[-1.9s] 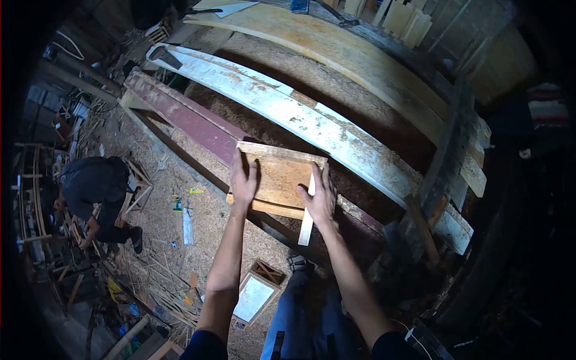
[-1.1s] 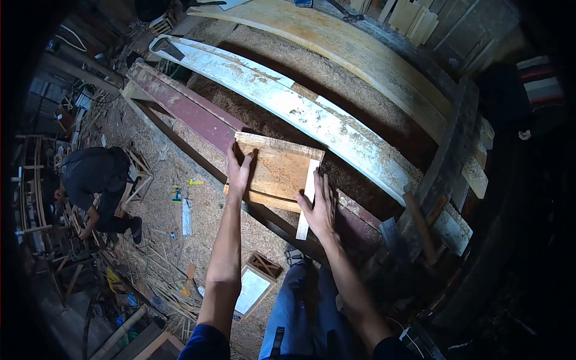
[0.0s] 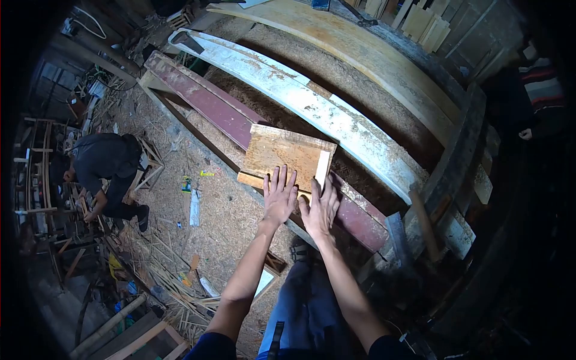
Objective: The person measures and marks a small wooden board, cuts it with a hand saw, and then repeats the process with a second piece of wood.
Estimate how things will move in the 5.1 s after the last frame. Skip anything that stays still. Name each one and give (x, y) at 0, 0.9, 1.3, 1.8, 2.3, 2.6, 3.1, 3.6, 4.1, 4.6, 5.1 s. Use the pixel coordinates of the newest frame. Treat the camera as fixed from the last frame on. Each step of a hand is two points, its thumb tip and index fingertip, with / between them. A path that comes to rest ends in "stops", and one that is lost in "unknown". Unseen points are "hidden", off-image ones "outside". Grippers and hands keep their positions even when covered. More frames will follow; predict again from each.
small pale wooden strip: (319, 184) (319, 182) (319, 181) (320, 188) (320, 188) (320, 187) (320, 188) (325, 183) (342, 243) (350, 284) (362, 304)
right hand: (302, 199)/(314, 179) (297, 200)/(315, 178) (290, 212)/(312, 182) (301, 230)/(315, 187) (301, 230)/(313, 187) (301, 230)/(313, 187) (306, 204)/(328, 185) (317, 203)/(326, 202) (352, 253)/(354, 240) (357, 289)/(364, 275) (397, 288)/(410, 275)

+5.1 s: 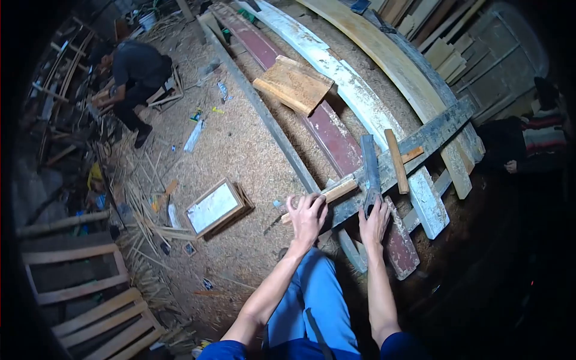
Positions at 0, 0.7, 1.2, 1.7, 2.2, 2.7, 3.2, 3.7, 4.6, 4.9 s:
small pale wooden strip: (324, 198) (351, 188) (351, 186) (350, 186) (352, 187) (350, 187) (333, 189) (321, 186) (320, 132) (336, 88)
hand saw: (372, 178) (383, 191) (363, 197) (362, 199) (363, 198) (365, 203) (374, 172) (375, 173) (376, 167) (376, 167)
left hand: (326, 205)/(323, 199) (358, 193)/(355, 186) (353, 195)/(353, 183) (353, 195)/(353, 184) (354, 195)/(353, 183) (354, 194)/(352, 184) (334, 202)/(334, 188) (321, 200)/(323, 182) (295, 149)/(290, 129) (308, 117)/(291, 99)
right hand: (362, 208)/(377, 195) (389, 209)/(393, 195) (382, 216)/(382, 202) (383, 222)/(383, 208) (380, 217)/(380, 202) (383, 227)/(383, 213) (381, 206)/(384, 187) (368, 205)/(376, 190) (323, 151)/(330, 147) (336, 101)/(341, 99)

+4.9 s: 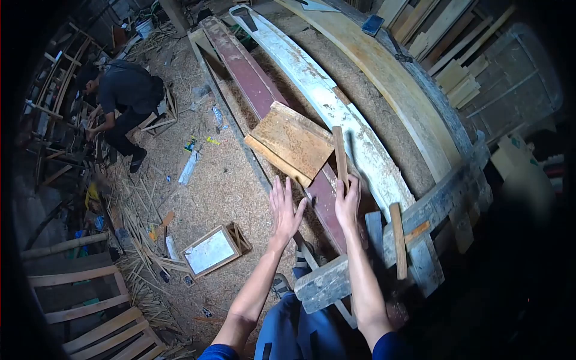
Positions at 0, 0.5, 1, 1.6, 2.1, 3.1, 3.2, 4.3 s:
small pale wooden strip: (341, 162) (318, 131) (317, 131) (312, 140) (316, 135) (324, 182) (323, 183) (311, 180)
left hand: (305, 200)/(286, 177) (301, 167)/(282, 153) (298, 168)/(280, 151) (292, 163)/(277, 146) (290, 161)/(277, 145) (298, 188)/(303, 171) (300, 187)/(303, 171) (294, 185)/(303, 175)
right hand: (340, 181)/(347, 175) (324, 147)/(332, 138) (324, 146)/(331, 137) (328, 153)/(331, 142) (329, 149)/(330, 141) (320, 194)/(324, 189) (318, 195)/(322, 190) (300, 192)/(307, 182)

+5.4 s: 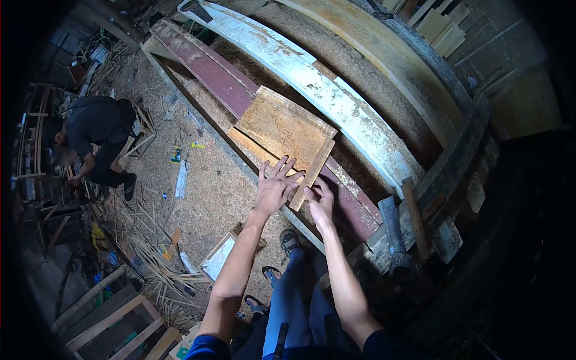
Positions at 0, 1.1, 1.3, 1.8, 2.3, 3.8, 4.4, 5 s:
small pale wooden strip: (312, 175) (344, 140) (342, 139) (338, 140) (344, 148) (317, 172) stops
left hand: (296, 186)/(302, 173) (309, 130)/(318, 115) (307, 131)/(319, 115) (307, 125)/(320, 116) (307, 128)/(317, 116) (298, 185)/(293, 167) stops
right hand: (305, 190)/(312, 176) (336, 157)/(344, 147) (333, 154)/(340, 145) (327, 154)/(333, 149) (334, 162)/(340, 156) (308, 187)/(314, 176) stops

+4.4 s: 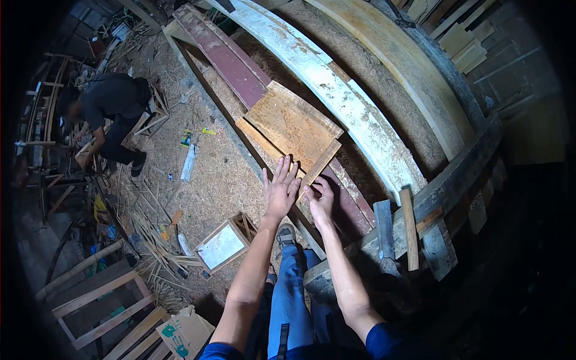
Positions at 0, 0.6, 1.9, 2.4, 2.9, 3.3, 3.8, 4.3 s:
small pale wooden strip: (317, 170) (318, 170) (318, 170) (318, 170) (319, 169) (321, 167) (330, 177) (336, 207)
right hand: (304, 188)/(311, 177) (306, 185)/(313, 175) (309, 177)/(313, 174) (309, 175)/(312, 173) (308, 174)/(311, 172) (309, 178)/(312, 174) (316, 189)/(320, 185) (363, 242)/(372, 231)

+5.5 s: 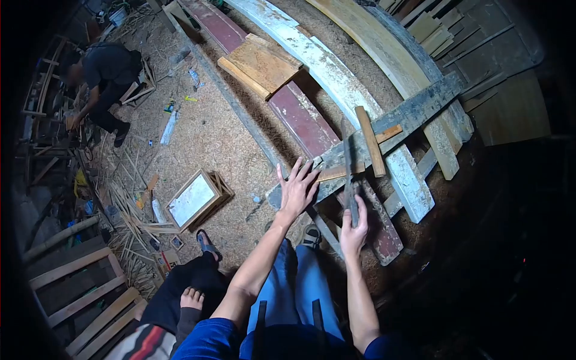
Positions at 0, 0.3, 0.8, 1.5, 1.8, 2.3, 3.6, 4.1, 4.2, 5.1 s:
small pale wooden strip: (329, 174) (341, 172) (355, 183) (375, 229) (383, 236) stops
hand saw: (350, 183) (341, 187) (350, 190) (378, 228) (381, 237) (374, 238) stops
left hand: (317, 183)/(317, 170) (324, 182)/(324, 167) (339, 194)/(340, 178) (359, 232)/(367, 219) (370, 239)/(376, 226) (373, 238)/(376, 227) (376, 225)/(376, 214) (375, 220)/(380, 203) stops
right hand: (348, 210)/(357, 196) (345, 214)/(351, 199) (357, 222)/(363, 209) (375, 255)/(383, 247) (376, 262)/(384, 256) (372, 264)/(379, 256) (370, 266)/(377, 259) (371, 263)/(379, 255) stops

